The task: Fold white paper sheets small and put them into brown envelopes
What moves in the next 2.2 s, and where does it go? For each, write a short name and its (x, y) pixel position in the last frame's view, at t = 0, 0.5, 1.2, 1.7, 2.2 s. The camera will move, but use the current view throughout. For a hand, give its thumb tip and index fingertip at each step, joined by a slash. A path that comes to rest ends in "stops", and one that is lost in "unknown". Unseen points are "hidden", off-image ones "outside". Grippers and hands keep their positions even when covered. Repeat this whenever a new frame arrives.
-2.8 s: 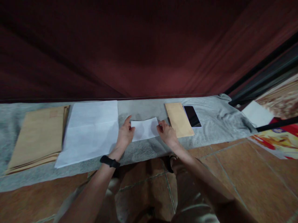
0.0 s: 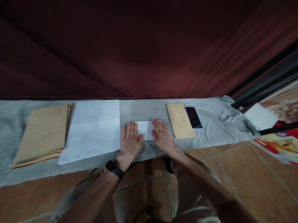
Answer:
left hand: (142, 135)/(135, 124) (143, 135)/(142, 125) (150, 140)/(148, 128) (141, 133)/(136, 123) (141, 133)/(136, 123)
right hand: (153, 132)/(152, 123) (149, 135)/(149, 125) (152, 133)/(154, 123) (156, 132)/(161, 122) (159, 129)/(157, 126)

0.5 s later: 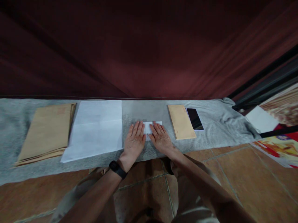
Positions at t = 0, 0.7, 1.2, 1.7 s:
left hand: (144, 136)/(144, 125) (151, 140)/(149, 129) (142, 134)/(137, 124) (143, 133)/(138, 123)
right hand: (150, 136)/(151, 126) (154, 134)/(155, 124) (158, 133)/(162, 123) (160, 129)/(159, 126)

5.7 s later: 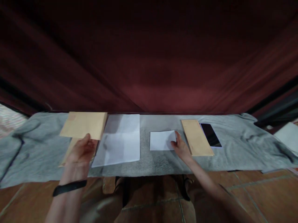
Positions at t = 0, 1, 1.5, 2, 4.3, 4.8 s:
brown envelope: (84, 125) (148, 131) (159, 135) (163, 146) (164, 154) (164, 153)
left hand: (100, 134)/(95, 138) (156, 145)/(151, 141) (165, 159)/(162, 157) (156, 161)/(161, 137) (158, 167)/(166, 145) (158, 163)/(165, 142)
right hand: (172, 142)/(174, 132) (166, 138)/(163, 137) (171, 140)/(167, 137) (172, 144)/(168, 143) unknown

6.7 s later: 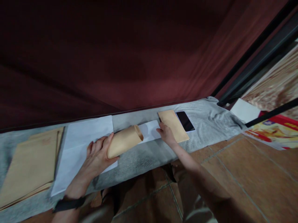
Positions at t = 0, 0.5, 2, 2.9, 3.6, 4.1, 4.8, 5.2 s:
folded white paper: (149, 131) (153, 122) (149, 132) (149, 127) (149, 128) (149, 130) hidden hidden
brown envelope: (120, 143) (120, 142) (124, 140) (131, 140) (132, 140) (131, 140) (136, 124) (129, 130)
left hand: (115, 155)/(112, 134) (116, 154)/(112, 134) (121, 149)/(117, 131) (129, 152)/(124, 132) (129, 151)/(124, 132) (129, 151)/(125, 132) (135, 141)/(130, 138) (142, 142)/(139, 142)
right hand: (158, 129)/(158, 129) (164, 123)/(165, 125) (153, 130)/(152, 134) (148, 132)/(147, 138) (147, 136)/(148, 137) (147, 135)/(149, 128) (153, 132)/(153, 132) (148, 137)/(148, 135)

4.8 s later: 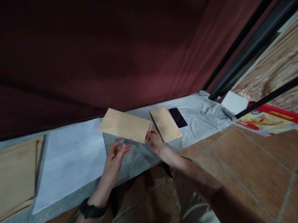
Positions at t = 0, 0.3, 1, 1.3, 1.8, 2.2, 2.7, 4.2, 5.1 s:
brown envelope: (126, 126) (119, 133) (121, 131) (121, 130) (122, 131) (123, 130) (125, 131) (131, 138) (131, 139)
left hand: (125, 144)/(121, 141) (134, 144)/(131, 144) (130, 146)/(128, 141) (133, 148)/(130, 143) (134, 150)/(130, 144) (135, 150)/(130, 144) (135, 151)/(130, 144) (120, 146)/(121, 146) (136, 132)/(138, 123)
right hand: (145, 133)/(145, 132) (139, 138)/(140, 136) unknown

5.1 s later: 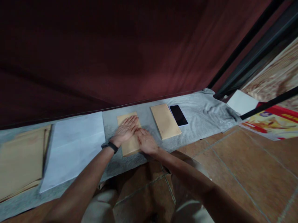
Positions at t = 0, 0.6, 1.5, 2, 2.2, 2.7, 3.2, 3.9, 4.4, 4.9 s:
left hand: (135, 127)/(138, 119) (140, 145)/(143, 135) (142, 168)/(146, 148) (141, 169)/(146, 148) (141, 166)/(146, 149) (129, 134)/(130, 126) (134, 125)/(136, 118) (139, 152)/(140, 139) (137, 155)/(140, 143) (135, 151)/(140, 144)
right hand: (139, 138)/(133, 134) (144, 131)/(139, 129) (132, 134)/(129, 127) (133, 131)/(136, 121) (135, 134)/(135, 125) (136, 140)/(135, 129) (138, 136)/(138, 126) (143, 134)/(140, 126) (144, 139)/(140, 135) (142, 152)/(139, 146)

